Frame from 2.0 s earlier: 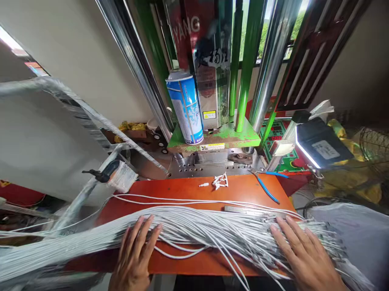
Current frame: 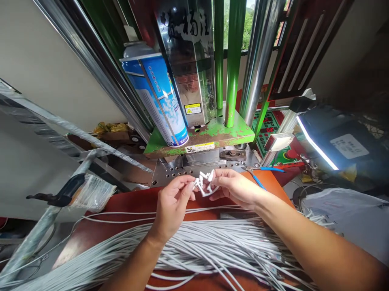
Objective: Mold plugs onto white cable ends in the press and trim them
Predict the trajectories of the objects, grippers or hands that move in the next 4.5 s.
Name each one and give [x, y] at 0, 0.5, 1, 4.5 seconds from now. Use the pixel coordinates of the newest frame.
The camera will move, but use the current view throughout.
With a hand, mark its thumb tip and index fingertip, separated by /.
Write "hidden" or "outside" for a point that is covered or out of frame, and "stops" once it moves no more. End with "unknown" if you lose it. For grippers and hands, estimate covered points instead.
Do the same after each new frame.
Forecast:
right hand: [209, 184]/[209, 185] [208, 183]/[207, 186] [208, 183]/[209, 186] [228, 174]/[226, 176]

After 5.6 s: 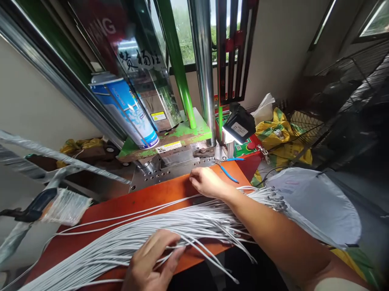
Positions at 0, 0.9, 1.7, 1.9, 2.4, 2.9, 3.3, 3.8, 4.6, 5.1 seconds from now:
metal mold insert bar: hidden hidden hidden hidden [180, 146] [180, 145] [180, 144] [183, 143] [191, 139] [194, 182]
left hand: [179, 243]/[182, 235] [179, 184]/[176, 195] [176, 181]/[178, 189] [175, 180]/[176, 189] [175, 179]/[174, 189] [173, 177]/[172, 188] [172, 176]/[169, 187] [172, 176]/[169, 187] [170, 175]/[165, 187] [158, 170]/[162, 174]
right hand: [193, 179]/[194, 186] [193, 180]/[191, 186] [191, 178]/[193, 184] [191, 168]/[191, 169] [182, 135]/[184, 131] [183, 135]/[185, 130] [183, 134]/[184, 129] [186, 132]/[187, 128] [200, 139]/[201, 141] [209, 174]/[212, 182]

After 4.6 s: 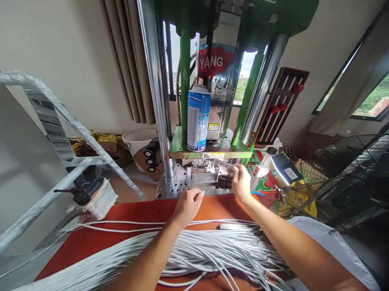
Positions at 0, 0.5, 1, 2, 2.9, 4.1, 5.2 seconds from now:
metal mold insert bar: [223, 164] [214, 207] [208, 209] stops
white plastic runner with molded plugs: [210, 167] [210, 167] [210, 167] hidden hidden [220, 193] [216, 200]
left hand: [203, 193]/[197, 204] [193, 185]/[193, 190] [194, 186]/[195, 190] [195, 187]/[197, 192] [196, 188]/[198, 194] [206, 197]/[209, 186] [199, 193]/[195, 191]
right hand: [235, 167]/[232, 168] [239, 201]/[239, 210] [206, 177]/[214, 164] [202, 160]/[207, 158] [205, 158]/[208, 160] [215, 182]/[211, 190] [216, 191]/[206, 201]

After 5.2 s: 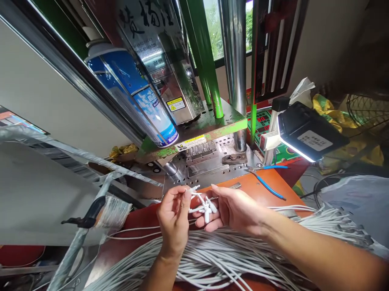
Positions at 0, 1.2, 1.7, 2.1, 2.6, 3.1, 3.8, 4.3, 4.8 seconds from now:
metal mold insert bar: [235, 187] [235, 187] [235, 187] [235, 187] [235, 187] [235, 187] [235, 187] [235, 187] [212, 192]
white plastic runner with molded plugs: [202, 204] [201, 201] [200, 202] [203, 207] [207, 207] [207, 207] [205, 204] [264, 181] hidden
left hand: [187, 194]/[185, 191] [184, 194]/[182, 191] [186, 198]/[184, 194] [190, 200]/[190, 199] [193, 203]/[194, 205] [192, 203]/[193, 205] [187, 201]/[192, 202] [197, 191]/[199, 191] [209, 204]/[203, 202]
right hand: [211, 185]/[196, 203] [212, 187]/[197, 197] [208, 198]/[200, 202] [206, 199]/[202, 205] [205, 201]/[204, 205] [205, 202]/[204, 205] [206, 203]/[204, 202] [270, 185]/[268, 184] outside

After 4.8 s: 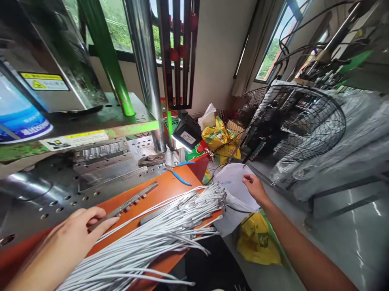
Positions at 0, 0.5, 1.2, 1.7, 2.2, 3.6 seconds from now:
metal mold insert bar: [125, 206] [122, 202] [114, 147] [111, 150] [108, 153] [102, 154]
left hand: [114, 217]/[104, 220] [103, 211]/[102, 219] [64, 203]/[67, 195] [67, 203]/[74, 198] [68, 202]/[76, 198] outside
right hand: [240, 173]/[240, 175] [151, 189]/[144, 190] [133, 151]/[134, 152] unknown

